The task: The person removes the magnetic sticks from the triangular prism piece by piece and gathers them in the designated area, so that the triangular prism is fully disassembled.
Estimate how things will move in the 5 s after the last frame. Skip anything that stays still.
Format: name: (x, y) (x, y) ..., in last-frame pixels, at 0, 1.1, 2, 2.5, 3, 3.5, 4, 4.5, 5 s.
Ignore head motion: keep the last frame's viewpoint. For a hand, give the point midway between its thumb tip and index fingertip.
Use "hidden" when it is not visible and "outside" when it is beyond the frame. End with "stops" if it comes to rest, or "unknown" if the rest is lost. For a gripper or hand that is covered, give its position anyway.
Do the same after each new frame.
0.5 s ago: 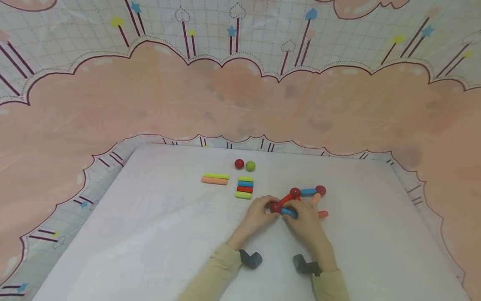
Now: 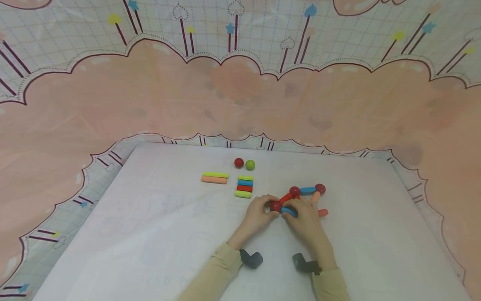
red magnetic ball: (275, 207) (274, 207) (261, 189) (239, 169) (229, 160) stops
left hand: (274, 207) (272, 208) (258, 188) (236, 170) (226, 161) stops
right hand: (277, 209) (280, 209) (281, 210) (283, 210) (289, 210) (293, 211) (295, 213) (297, 215) (300, 216)

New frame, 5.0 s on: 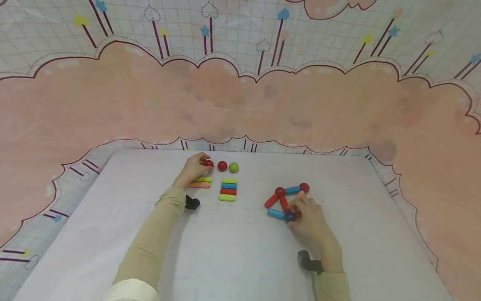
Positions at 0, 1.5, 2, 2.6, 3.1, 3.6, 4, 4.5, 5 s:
short blue magnetic stick: (276, 214) (268, 207) (264, 208) (260, 211) (260, 213) (260, 212) (258, 212) (245, 203) (228, 201)
short red magnetic stick: (298, 214) (290, 212) (287, 213) stops
short red magnetic stick: (271, 201) (266, 195) (264, 195) stops
red magnetic ball: (280, 192) (277, 189) (273, 190) stops
magnetic stick-and-ball structure: (292, 198) (287, 198) (284, 199) (281, 198) stops
left hand: (206, 163) (252, 200) (254, 205) (258, 211) (262, 213) (262, 214) (259, 213) (242, 203) (221, 200)
right hand: (283, 216) (275, 214) (271, 215) stops

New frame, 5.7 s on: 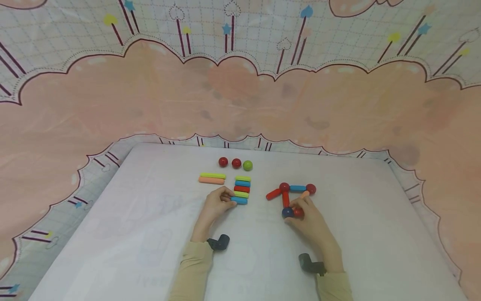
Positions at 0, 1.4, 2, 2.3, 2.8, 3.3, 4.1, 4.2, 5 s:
short red magnetic stick: (298, 212) (299, 209) (277, 208) (272, 207) (269, 209) (268, 211) (268, 212) (267, 212) (245, 208)
left hand: (230, 200) (253, 199) (272, 210) (272, 208) (268, 209) (268, 211) (267, 212) (267, 212) (239, 207)
right hand: (282, 213) (290, 209) (275, 209) (274, 210) stops

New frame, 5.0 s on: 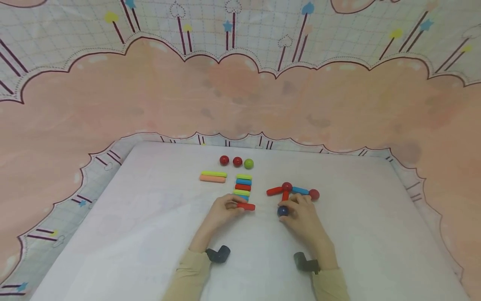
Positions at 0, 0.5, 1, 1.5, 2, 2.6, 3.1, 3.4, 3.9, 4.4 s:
short red magnetic stick: (274, 191) (274, 191) (274, 191) (274, 194) (276, 199) (275, 200) (275, 208) (275, 207) (272, 206) (270, 204)
red magnetic ball: (286, 187) (286, 187) (286, 187) (285, 188) (286, 191) (284, 192) (279, 198) stops
left hand: (240, 206) (230, 204) (229, 203) (228, 202) (230, 196) (268, 200) (271, 206) (270, 206) stops
right hand: (274, 211) (274, 211) (274, 212) (276, 213) (281, 215) (282, 207) (285, 211) (279, 202) (275, 201) (274, 201)

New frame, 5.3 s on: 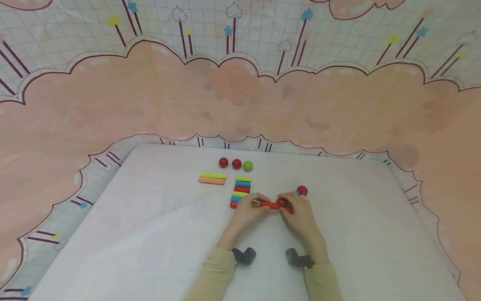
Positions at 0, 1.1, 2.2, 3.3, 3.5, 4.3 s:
short red magnetic stick: (270, 205) (237, 210) stops
magnetic stick-and-ball structure: (296, 197) (296, 197) (296, 198) (295, 199) (290, 199) (286, 199)
left hand: (265, 205) (229, 209) (225, 208) (274, 201) (275, 203) (274, 207)

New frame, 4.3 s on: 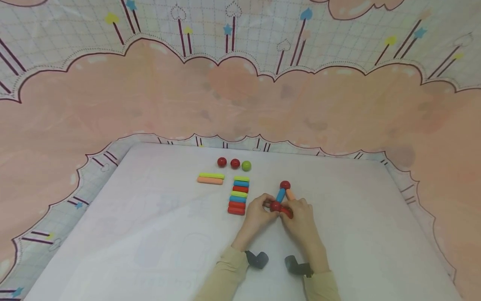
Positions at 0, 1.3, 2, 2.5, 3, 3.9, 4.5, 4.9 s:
red magnetic ball: (274, 207) (273, 202) (235, 177) (213, 162) stops
left hand: (272, 207) (269, 203) (232, 177) (210, 162) (207, 161) (207, 160) (207, 157) (231, 171)
right hand: (276, 209) (280, 210) (282, 212) (283, 212) (283, 213) (283, 214) (289, 213) (295, 216)

